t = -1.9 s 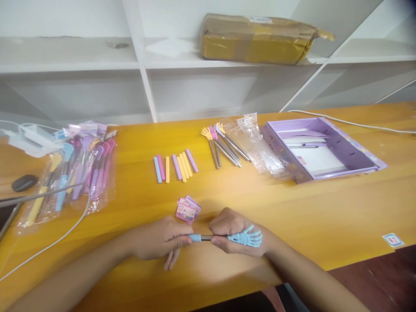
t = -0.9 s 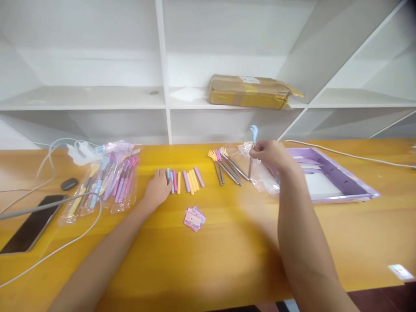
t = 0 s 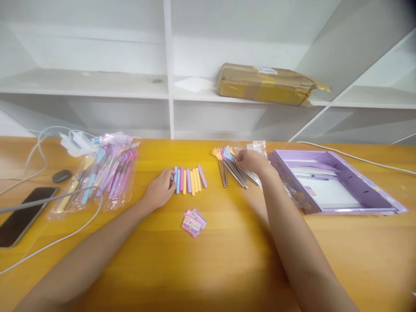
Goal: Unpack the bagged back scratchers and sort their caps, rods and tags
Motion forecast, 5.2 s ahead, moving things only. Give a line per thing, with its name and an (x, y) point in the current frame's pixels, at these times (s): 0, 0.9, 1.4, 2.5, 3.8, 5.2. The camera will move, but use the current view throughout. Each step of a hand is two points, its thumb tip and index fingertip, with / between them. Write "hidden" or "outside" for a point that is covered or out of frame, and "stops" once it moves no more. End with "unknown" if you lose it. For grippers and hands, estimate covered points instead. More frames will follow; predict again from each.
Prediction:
purple-claw metal scratcher rod: hidden hidden hidden (169, 193) (170, 193) (197, 178)
purple handle cap: (103, 182) hidden hidden (146, 216) (146, 215) (178, 195)
clear plastic bag: hidden hidden hidden (165, 197) (166, 197) (220, 154)
pink and purple paper tag: hidden hidden hidden (187, 174) (191, 175) (198, 212)
left hand: (173, 182)/(175, 176) (120, 155)/(112, 149) (121, 157)/(115, 146) (184, 191)/(189, 174) (184, 192)/(188, 174) (174, 208)/(183, 216)
right hand: (240, 164)/(238, 163) (209, 164)/(212, 169) (210, 163)/(213, 169) (193, 174)/(196, 170) (195, 169)/(196, 171) (228, 147)/(219, 158)

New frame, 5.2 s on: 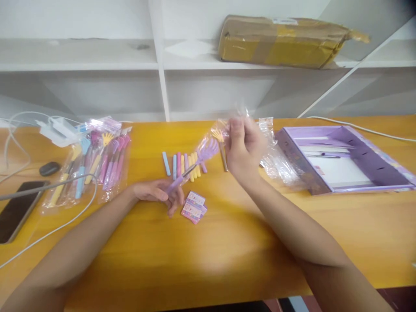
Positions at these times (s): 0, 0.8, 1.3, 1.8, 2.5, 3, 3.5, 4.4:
purple-claw metal scratcher rod: (194, 166) (182, 175) (183, 174) (186, 171) (196, 175) (198, 174) (200, 174) (204, 173)
clear plastic bag: (220, 134) hidden (284, 154) (279, 155) stops
left hand: (168, 201)/(180, 206) (173, 202)/(174, 205) (176, 184)/(176, 204) (180, 185)/(170, 195) (186, 190)/(174, 196) stops
right hand: (229, 126)/(218, 141) (268, 94)/(257, 100) (272, 141)/(271, 140) unknown

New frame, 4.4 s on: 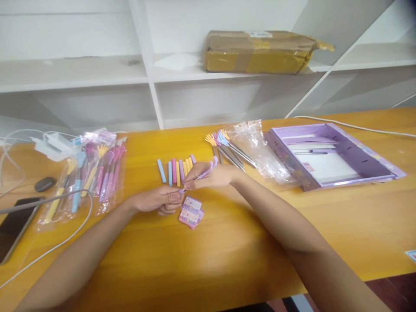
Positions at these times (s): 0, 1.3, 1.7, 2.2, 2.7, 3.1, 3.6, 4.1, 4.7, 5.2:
purple-claw metal scratcher rod: (197, 178) (343, 89) (248, 140) (239, 153) (240, 152) (239, 152) (239, 152) stops
purple handle cap: (176, 194) (172, 202) (172, 198) (172, 201) (145, 162) (160, 170) stops
yellow-claw metal scratcher rod: (98, 160) (98, 160) (98, 160) (98, 160) (98, 160) (98, 160) (98, 159) (130, 184) (185, 225) (185, 225)
yellow handle cap: (90, 179) (90, 179) (90, 179) (90, 179) (90, 179) (90, 179) hidden hidden (161, 256) (162, 252)
clear plastic bag: hidden hidden hidden hidden (90, 176) (90, 176) hidden hidden (177, 237) (176, 235)
left hand: (182, 195)/(169, 202) (177, 200)/(161, 208) (177, 198)/(164, 209) (177, 200)/(167, 211) (153, 167)/(145, 156) (149, 167)/(150, 162) (104, 158)/(94, 155) unknown
right hand: (184, 190)/(203, 190) (344, 80)/(353, 106) (249, 142)/(251, 142) (239, 149)/(234, 148) (235, 148)/(232, 148) (232, 148)/(231, 148) (232, 146)/(230, 147) (205, 149)/(205, 143) (210, 200)/(213, 188) (212, 199)/(216, 188)

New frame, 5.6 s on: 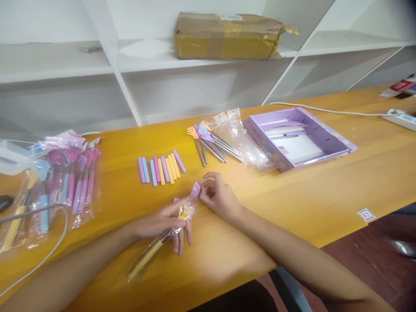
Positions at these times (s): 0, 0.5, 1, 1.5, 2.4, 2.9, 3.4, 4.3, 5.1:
yellow-claw metal scratcher rod: (172, 228) (173, 227) (166, 234) (167, 234) (187, 219) (182, 220) (184, 220) (190, 212) (204, 225)
yellow handle cap: (146, 259) (146, 258) (136, 257) (139, 260) (162, 239) (161, 239) (162, 240) (169, 234) (182, 230)
clear plastic bag: (162, 238) (163, 237) (156, 241) (159, 242) (215, 187) (248, 122) (238, 142) stops
pink and purple paper tag: (196, 190) (194, 189) (210, 181) (212, 206) hidden hidden hidden (183, 210) (183, 210)
left hand: (188, 221)/(197, 199) (188, 220)/(199, 210) (182, 232)/(201, 220) (183, 232)/(197, 233) (182, 240)/(195, 240) (182, 228)/(183, 240) (184, 229)/(186, 238) (187, 225)/(192, 234) (193, 233)/(180, 239)
right hand: (201, 190)/(203, 180) (209, 187)/(199, 186) (212, 175)/(212, 181) (196, 214)/(193, 210) (220, 182)/(220, 188) (248, 104)/(249, 114) (246, 132)/(248, 123) (191, 218)/(204, 216) (195, 228)/(213, 237)

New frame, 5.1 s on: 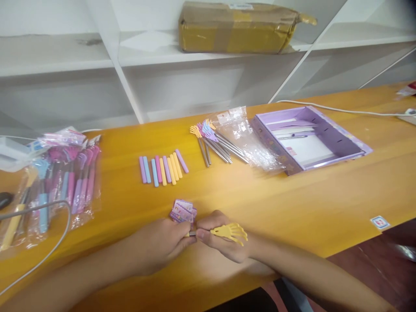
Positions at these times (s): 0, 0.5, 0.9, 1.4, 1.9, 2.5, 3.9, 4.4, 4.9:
yellow-claw metal scratcher rod: (208, 232) (215, 213) (240, 177) (253, 155) (215, 168) (219, 143) (225, 141) stops
yellow handle cap: (184, 234) (161, 200) (145, 175) (141, 168) (146, 168) (147, 168) (145, 172) stops
pink back scratcher: hidden hidden hidden hidden hidden hidden (54, 175) (154, 249) (151, 239)
clear plastic bag: hidden hidden hidden hidden hidden hidden (55, 170) (153, 243) (152, 238)
pink and purple paper tag: hidden hidden hidden hidden hidden hidden (62, 122) (188, 189) (187, 193)
left hand: (195, 238)/(182, 244) (181, 215)/(175, 221) (144, 179)/(140, 185) (142, 171)/(138, 165) (148, 175)/(146, 165) (147, 175)/(146, 166) (71, 157)/(49, 131) (183, 216)/(187, 191) (179, 217)/(188, 194)
right hand: (197, 234)/(216, 244) (212, 205)/(230, 217) (243, 169)/(249, 183) (255, 150)/(256, 156) (227, 162)/(232, 163) (213, 132)/(212, 127) (213, 192)/(214, 189) (201, 207)/(183, 204) (194, 200)/(189, 191)

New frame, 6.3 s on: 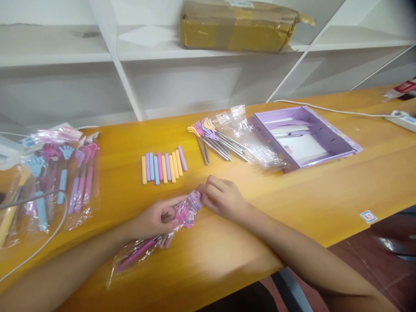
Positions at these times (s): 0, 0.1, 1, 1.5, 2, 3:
pink back scratcher: (155, 240) (155, 239) (155, 224) (155, 221) (155, 222) (159, 227)
clear plastic bag: (154, 237) (154, 237) (158, 223) (158, 221) (158, 221) (162, 223)
pink and purple paper tag: (194, 201) (194, 200) (189, 200) (188, 198) (187, 197) (185, 233)
left hand: (185, 221)/(192, 197) (184, 222)/(192, 197) (174, 202)/(185, 199) (172, 198)/(182, 199) (173, 198)/(182, 201) (178, 205)/(184, 206)
right hand: (204, 190)/(199, 191) (205, 191)/(200, 193) (195, 200)/(195, 202) (193, 205)/(194, 201) (189, 208)/(187, 190) (194, 222)/(193, 211)

